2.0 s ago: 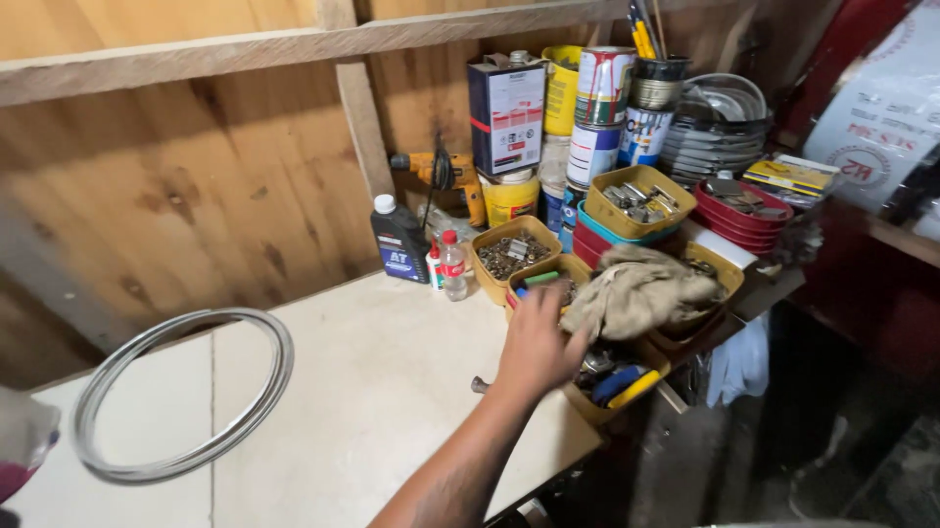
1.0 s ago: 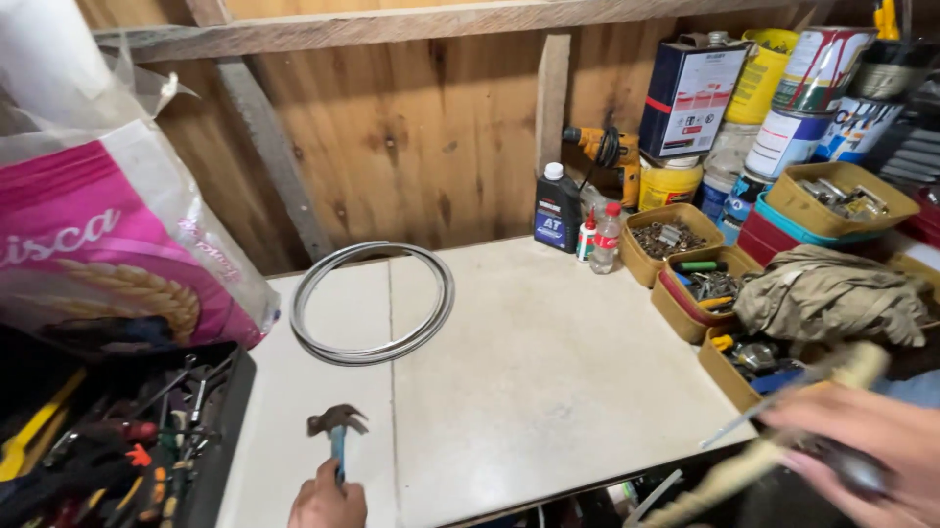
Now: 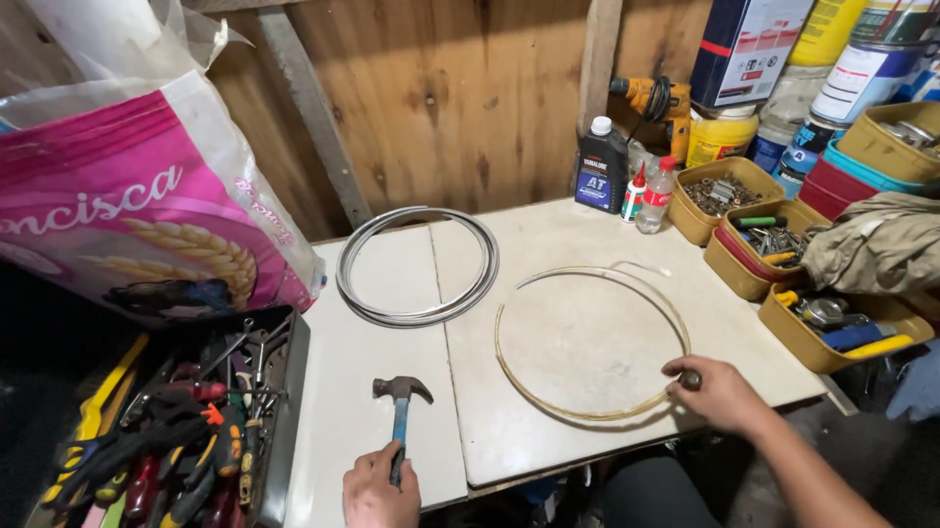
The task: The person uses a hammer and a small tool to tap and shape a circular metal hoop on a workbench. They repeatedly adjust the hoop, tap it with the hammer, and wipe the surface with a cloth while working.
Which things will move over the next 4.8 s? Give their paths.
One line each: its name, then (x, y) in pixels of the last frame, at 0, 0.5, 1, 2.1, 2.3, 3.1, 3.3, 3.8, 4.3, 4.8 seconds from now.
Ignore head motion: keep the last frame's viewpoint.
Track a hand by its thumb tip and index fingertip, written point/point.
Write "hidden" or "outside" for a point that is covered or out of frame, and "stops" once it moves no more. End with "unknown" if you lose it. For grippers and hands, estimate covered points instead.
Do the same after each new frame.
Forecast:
claw hammer with blue handle: (399, 424) (398, 422) (415, 410) (409, 414) (411, 423) (411, 423) (414, 416) (473, 407) (601, 403) (608, 407)
small red-handled screwdriver: (687, 380) (689, 358) (635, 354) (652, 362) (639, 372) (589, 373) (588, 374) (587, 379) (587, 387) (590, 395)
left hand: (405, 463)/(396, 441) (399, 465)/(392, 439) (408, 450)/(406, 432) (413, 465)/(403, 438) (502, 433)/(489, 406) (499, 425)/(473, 390) (434, 448)/(412, 423) (476, 450)/(460, 409) (592, 449)/(576, 410) (595, 469)/(586, 417)
right hand: (671, 388)/(664, 374) (662, 362)/(660, 350) (631, 367)/(619, 341) (650, 373)/(651, 344) (638, 388)/(638, 356) (582, 392)/(585, 371) (585, 391)/(584, 370) (585, 399)/(583, 377) (582, 405)/(580, 380) (582, 408)/(579, 389)

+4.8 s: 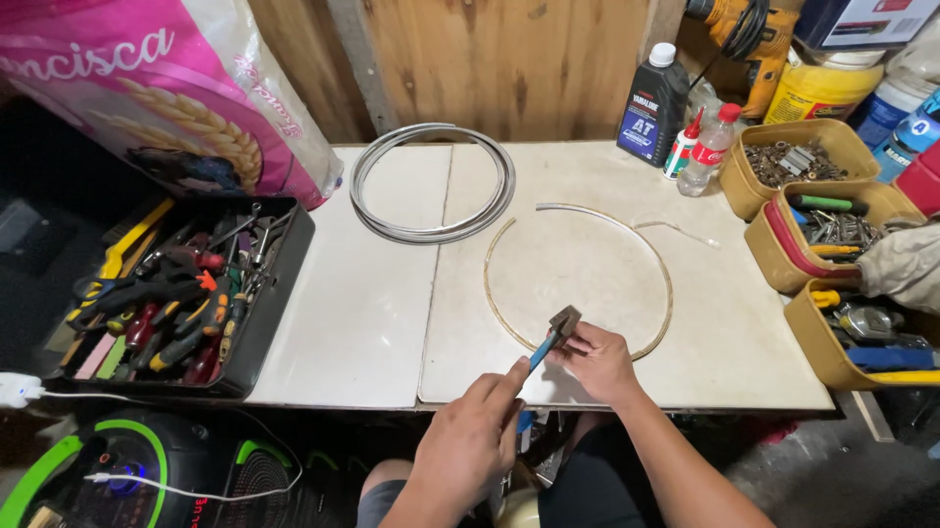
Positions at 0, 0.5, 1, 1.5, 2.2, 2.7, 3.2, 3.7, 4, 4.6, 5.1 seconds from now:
claw hammer with blue handle: (539, 353) (537, 363) (532, 359) (525, 351) (545, 360) (554, 364) (563, 360) (572, 338) (515, 356) (509, 349) (507, 350)
small red-handled screwdriver: (560, 345) (562, 343) (558, 339) (570, 328) (572, 339) (577, 343) (576, 343) (576, 336) (569, 328) (570, 321) (562, 325)
left hand: (519, 409)/(526, 360) (521, 417)/(527, 369) (518, 407)/(519, 361) (515, 402)/(512, 356) (530, 411)/(531, 363) (534, 416)/(540, 371) (538, 416)/(546, 369) (545, 407)/(551, 353) (506, 399)/(502, 359) (496, 396)/(499, 357) (497, 396)/(499, 358)
right hand: (548, 355)/(550, 336) (548, 353)/(550, 336) (548, 351)/(550, 328) (561, 344)/(567, 319) (561, 356)/(569, 331) (562, 355)/(566, 332) (563, 358)/(570, 339) (561, 355)/(574, 337) (556, 347)/(564, 322) (558, 335)/(568, 315) (550, 343)/(560, 320)

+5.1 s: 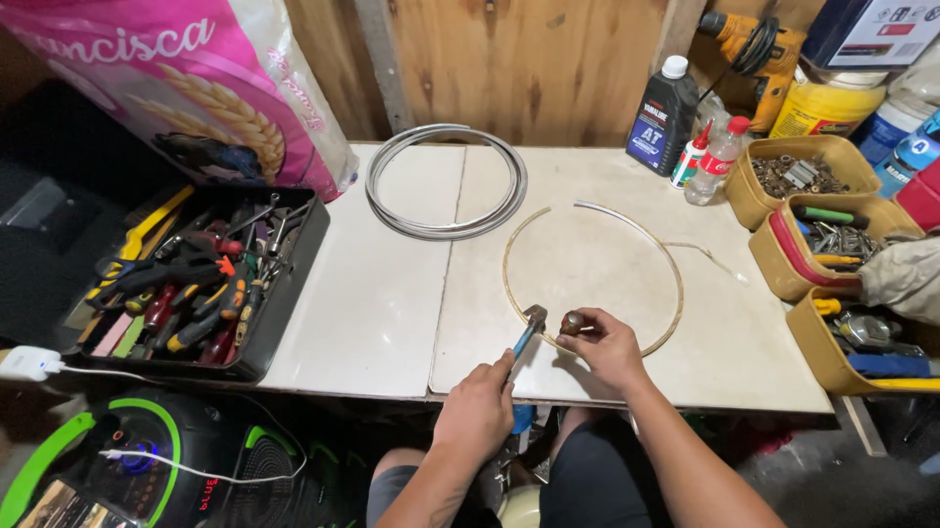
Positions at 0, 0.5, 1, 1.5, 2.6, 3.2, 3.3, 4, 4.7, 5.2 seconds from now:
claw hammer with blue handle: (521, 343) (535, 327) (564, 334) (532, 344) (525, 353) (525, 352) (525, 352) (530, 333) (563, 355) (561, 344)
left hand: (508, 389)/(511, 352) (524, 378)/(525, 334) (535, 393)/(545, 347) (519, 386)/(522, 350) (515, 401)/(515, 363) (516, 403)/(514, 363) (516, 403)/(514, 364) (520, 379)/(519, 339) (544, 400)/(549, 352) (542, 392)/(545, 349)

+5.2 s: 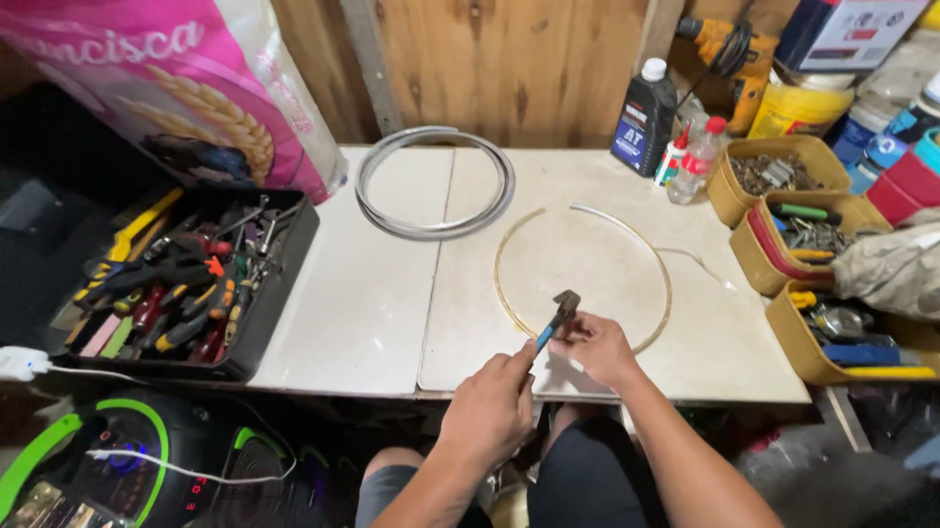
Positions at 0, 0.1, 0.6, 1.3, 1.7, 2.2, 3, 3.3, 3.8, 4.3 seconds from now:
claw hammer with blue handle: (545, 336) (531, 319) (511, 337) (512, 340) (513, 341) (555, 329) (413, 330) (389, 336) stops
yellowish open metal hoop: (582, 285) (582, 281) (579, 278) (580, 278) (579, 279) (578, 279) (590, 274) (611, 271) stops
small red-handled screwdriver: (562, 330) (563, 325) (574, 321) (566, 326) (566, 327) (568, 330) (581, 314) (608, 316) (599, 333) (605, 319)
left hand: (527, 383)/(530, 341) (521, 375)/(522, 336) (501, 384)/(500, 346) (504, 384)/(502, 349) (504, 384)/(501, 349) (532, 389)/(537, 344) (403, 377)/(407, 343) (492, 330)/(482, 309) (531, 412)/(529, 391) (572, 363)/(561, 332)
right hand: (549, 345)/(554, 329) (551, 343)/(557, 320) (562, 340)/(567, 315) (556, 342)/(561, 317) (557, 345)/(559, 319) (555, 346)/(556, 325) (569, 329)/(574, 306) (596, 330)/(604, 299) (590, 341)/(595, 319) (592, 331)/(601, 305)

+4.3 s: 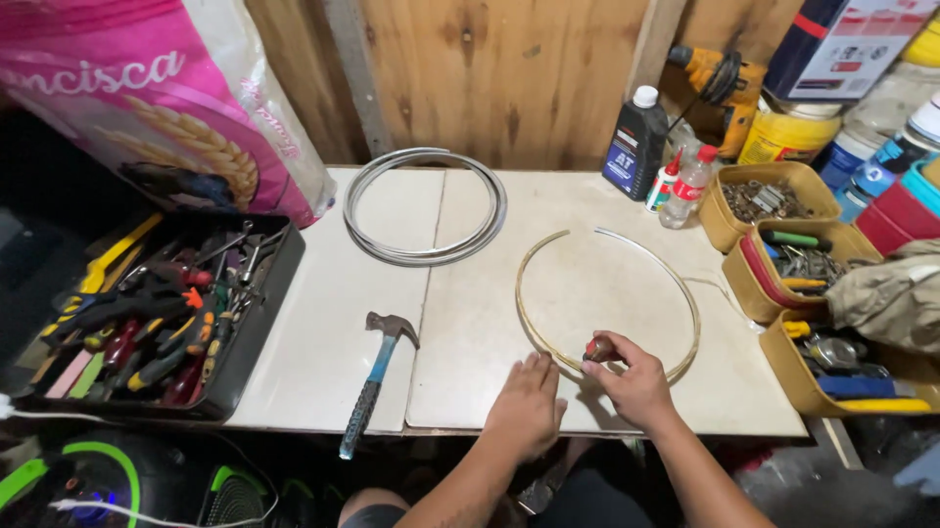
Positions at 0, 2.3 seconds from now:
small red-handled screwdriver: (598, 349) (589, 372)
right hand: (585, 365)/(593, 337) (669, 358)/(682, 343)

